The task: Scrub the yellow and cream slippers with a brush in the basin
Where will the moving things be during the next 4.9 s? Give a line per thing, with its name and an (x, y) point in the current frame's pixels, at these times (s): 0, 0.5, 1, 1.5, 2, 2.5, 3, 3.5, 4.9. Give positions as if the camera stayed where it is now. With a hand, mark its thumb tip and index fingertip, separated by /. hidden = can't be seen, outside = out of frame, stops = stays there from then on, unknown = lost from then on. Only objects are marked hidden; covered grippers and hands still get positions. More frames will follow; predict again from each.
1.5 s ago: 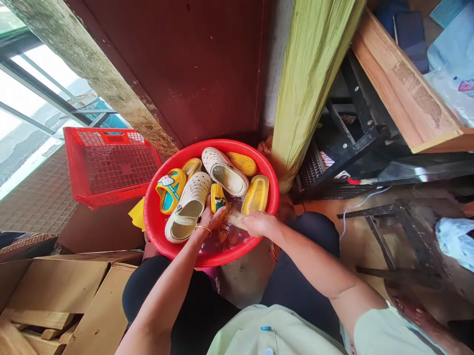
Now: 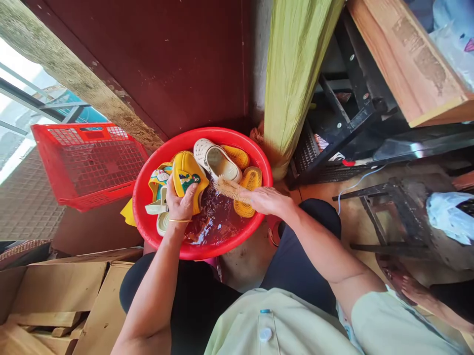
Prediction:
scrub brush with blue handle: (233, 190) (227, 183) (240, 151) (238, 160) (239, 153) (236, 157) (214, 173) (231, 153) (224, 184)
yellow dinosaur slipper: (189, 179) (164, 174) (156, 182) (151, 187) (139, 206) stops
yellow slipper with blue insole: (248, 191) (248, 191) (248, 191) (248, 191) (248, 191) (231, 196) (203, 204) (208, 190) (186, 172)
left hand: (194, 185)/(182, 177) (168, 179)/(163, 174) unknown
right hand: (253, 201)/(240, 196) (248, 196)/(236, 187) (242, 176)/(245, 155) (238, 175)/(243, 156) (242, 174)/(243, 150) (240, 177)/(238, 153) (228, 207)/(220, 169) (227, 185)/(234, 152) (225, 192)/(218, 180)

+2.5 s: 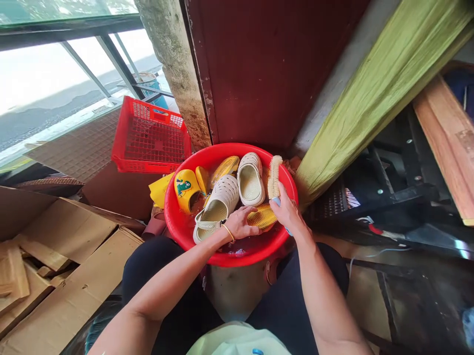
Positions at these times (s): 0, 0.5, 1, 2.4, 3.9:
scrub brush with blue handle: (275, 182) (253, 189) (276, 178) (255, 201) (264, 170)
yellow slipper with blue insole: (261, 216) (242, 212) (252, 202) (243, 181) (248, 190)
left hand: (260, 233)/(259, 212) (243, 211)/(243, 198) (234, 186)/(239, 184) (238, 187)/(237, 173) (242, 205)/(241, 189)
right hand: (271, 201)/(277, 180) (253, 224)/(259, 188) (262, 204)/(277, 178) (254, 209)/(250, 195) (268, 199)/(264, 183)

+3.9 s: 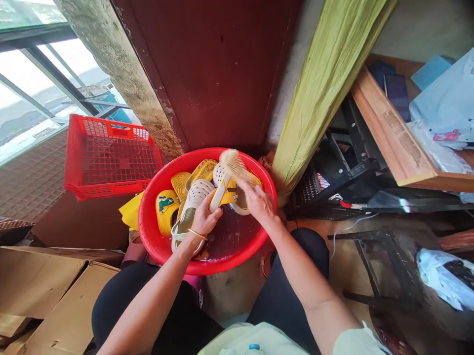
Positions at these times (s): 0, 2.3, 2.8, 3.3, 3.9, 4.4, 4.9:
scrub brush with blue handle: (238, 170) (259, 177) (251, 170) (252, 180) (250, 181) (247, 183) (255, 173)
yellow slipper with blue insole: (226, 192) (155, 185) (179, 187) (176, 202) stops
yellow dinosaur slipper: (253, 180) (253, 180) (253, 180) (253, 180) (253, 180) (253, 180) (250, 203)
cream clog: (228, 180) (228, 180) (228, 180) (228, 180) (227, 194) (226, 197) (226, 191)
left hand: (222, 209)/(220, 193) (158, 193)/(162, 192) (200, 205)/(196, 190) (225, 226)/(228, 214) (235, 228)/(229, 213) (231, 225)/(225, 218) (235, 224)/(227, 217)
right hand: (247, 197)/(241, 182) (254, 196)/(268, 178) (254, 193)/(259, 176) (253, 198)/(258, 191) (250, 199)/(256, 195) (247, 203)/(250, 195) (255, 196)/(258, 188)

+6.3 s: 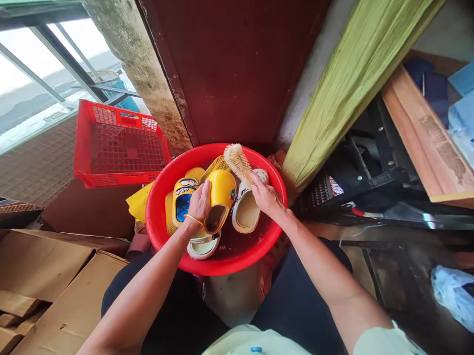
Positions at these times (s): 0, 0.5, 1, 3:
scrub brush with blue handle: (241, 166) (251, 173) (239, 191) (226, 172)
yellow dinosaur slipper: hidden (225, 204) (233, 206) (211, 202)
right hand: (249, 190)/(247, 174) (258, 195)/(260, 177) (253, 209)/(247, 192) (237, 202)/(237, 183)

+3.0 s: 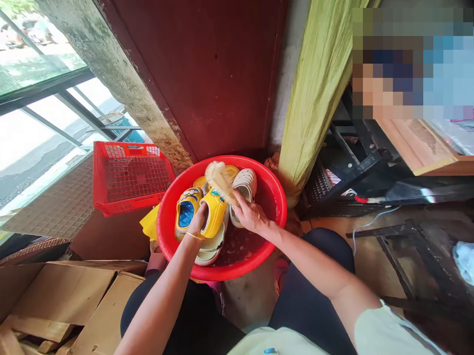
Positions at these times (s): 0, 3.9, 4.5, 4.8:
scrub brush with blue handle: (222, 182) (235, 190) (231, 192) (243, 183)
yellow dinosaur slipper: (213, 212) (175, 196) (202, 198) (211, 193)
left hand: (210, 200)/(220, 202) (165, 189)/(184, 183) (181, 198)/(204, 186) (215, 202)/(220, 195)
right hand: (236, 208)/(234, 191) (254, 209)/(245, 190) (220, 221)/(222, 218) (227, 217)/(226, 209)

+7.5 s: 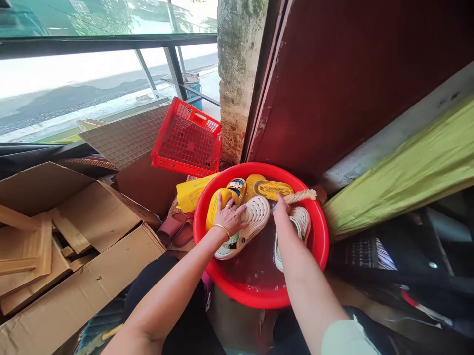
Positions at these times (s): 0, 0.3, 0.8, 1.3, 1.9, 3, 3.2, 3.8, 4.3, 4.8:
scrub brush with blue handle: (298, 197) (293, 199) (306, 203) (313, 206) (283, 197) (277, 206) (276, 207) (238, 229) (256, 217) (260, 225)
yellow slipper with blue insole: (274, 190) (274, 190) (279, 192) (271, 210) (260, 205) (239, 204) (241, 206) (246, 202) (251, 202) (244, 192)
cream clog with buckled strap: (243, 227) (240, 227) (243, 231) (246, 242) (276, 261) stops
left hand: (248, 225)/(246, 211) (244, 222)/(241, 210) (246, 224)/(242, 214) (254, 217)/(257, 204) (259, 230)/(261, 211) (241, 209)/(249, 206) (242, 208)/(252, 204) (241, 216)/(248, 214) (245, 216)/(249, 218) (248, 205)/(247, 201)
right hand: (278, 194)/(279, 197) (276, 192)/(278, 197) (285, 194)/(289, 202) (287, 210)/(289, 216) (281, 219)/(289, 200) (286, 228)/(284, 210) (284, 228)/(281, 212) (272, 233)/(265, 217) (277, 231)/(271, 216) (271, 244)/(268, 222)

